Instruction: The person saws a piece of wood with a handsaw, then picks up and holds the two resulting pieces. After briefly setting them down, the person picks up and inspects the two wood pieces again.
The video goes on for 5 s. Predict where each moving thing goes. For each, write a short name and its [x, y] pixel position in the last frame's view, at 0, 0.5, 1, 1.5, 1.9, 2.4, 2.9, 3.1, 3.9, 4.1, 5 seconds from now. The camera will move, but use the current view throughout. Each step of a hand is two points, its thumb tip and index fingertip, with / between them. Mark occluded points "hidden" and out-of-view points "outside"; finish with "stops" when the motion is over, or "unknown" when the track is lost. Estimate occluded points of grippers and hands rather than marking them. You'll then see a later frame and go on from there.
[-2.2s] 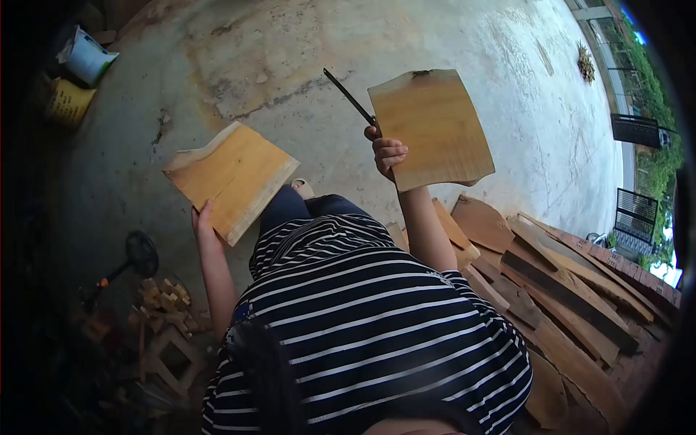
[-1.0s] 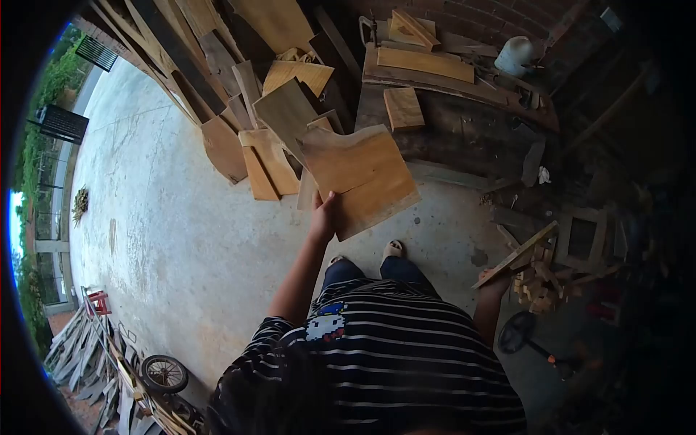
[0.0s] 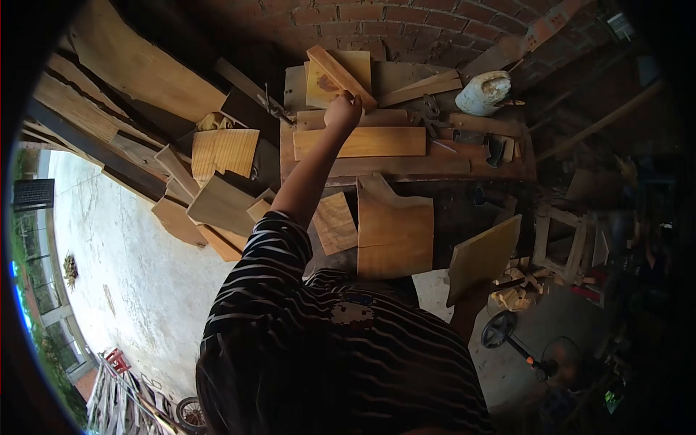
wide wood slab with wavy edge: [394, 229] [394, 229] [394, 229] [394, 229] [394, 229] [399, 228] [423, 228] [431, 228] [431, 237] [431, 238] [419, 209]
squarish yellow wood slab: [483, 258] [442, 169] [348, 59] [351, 92] stops
thick wooden stick: [340, 76] [327, 78] [313, 207] [326, 127] [350, 97] [343, 108] stops
thin metal blade with rag: [515, 268] [499, 199] [394, 47] [427, 100] [459, 264] [450, 253] hidden hidden hidden hidden [452, 282]
left hand: [359, 98]/[348, 98] [325, 82]/[312, 70] [310, 243]/[297, 218] [330, 145]/[319, 132] [350, 104]/[338, 95] [375, 209]/[369, 208] [381, 212]/[385, 202] [392, 222]/[397, 204] [390, 237]/[388, 212] [393, 237]/[390, 215] [385, 256]/[397, 259]
right hand: [485, 279]/[480, 271] [484, 191]/[489, 192] [379, 46]/[386, 48] [418, 113]/[417, 111] [450, 269]/[459, 266] [438, 259]/[460, 249] [440, 272]/[445, 260] [459, 271]/[458, 261] [453, 287]/[467, 274] [455, 286]/[465, 277] [485, 282]/[479, 276]

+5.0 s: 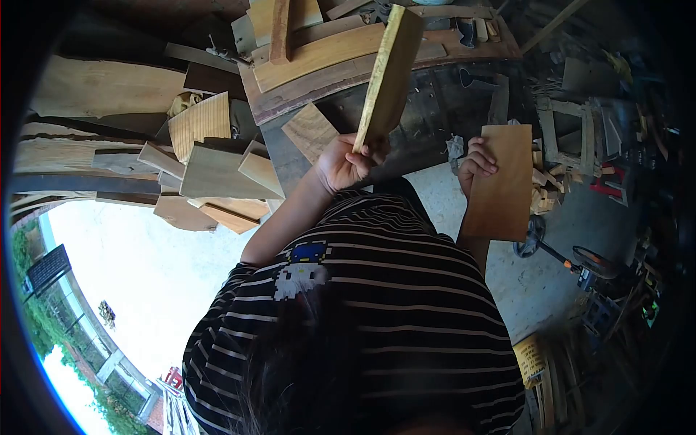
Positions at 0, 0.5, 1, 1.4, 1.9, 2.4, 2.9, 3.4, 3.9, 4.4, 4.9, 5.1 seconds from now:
wide wood slab with wavy edge: [389, 78] [410, 90] [423, 90] [418, 85] [304, 20] [319, 118] [336, 139] [323, 133] [329, 173] [367, 222] [441, 325] [442, 354]
narrow split wood piece: [500, 182] [477, 149] [479, 147] [473, 144] [470, 161] [440, 148] [440, 152] [450, 164] [423, 185] [446, 243] [446, 362] [429, 386]
left hand: [367, 135]/[381, 134] [368, 114]/[372, 98] [390, 133]/[381, 100] [391, 136]/[384, 102] [255, 36]/[252, 24] [266, 58]/[279, 66] [307, 74]/[316, 82] [294, 70]/[298, 77] [325, 112]/[320, 114] [380, 173]/[367, 167] [482, 327]/[477, 317] [476, 364]/[473, 357]
right hand: [495, 149]/[486, 140] [521, 147]/[511, 133] [521, 143]/[512, 131] [513, 136]/[507, 126] [510, 154]/[501, 142] [472, 138]/[458, 139] [473, 142]/[459, 140] [491, 159]/[475, 150] [470, 166]/[456, 151] [490, 239]/[480, 220] [466, 372]/[463, 357] [442, 399]/[440, 384]

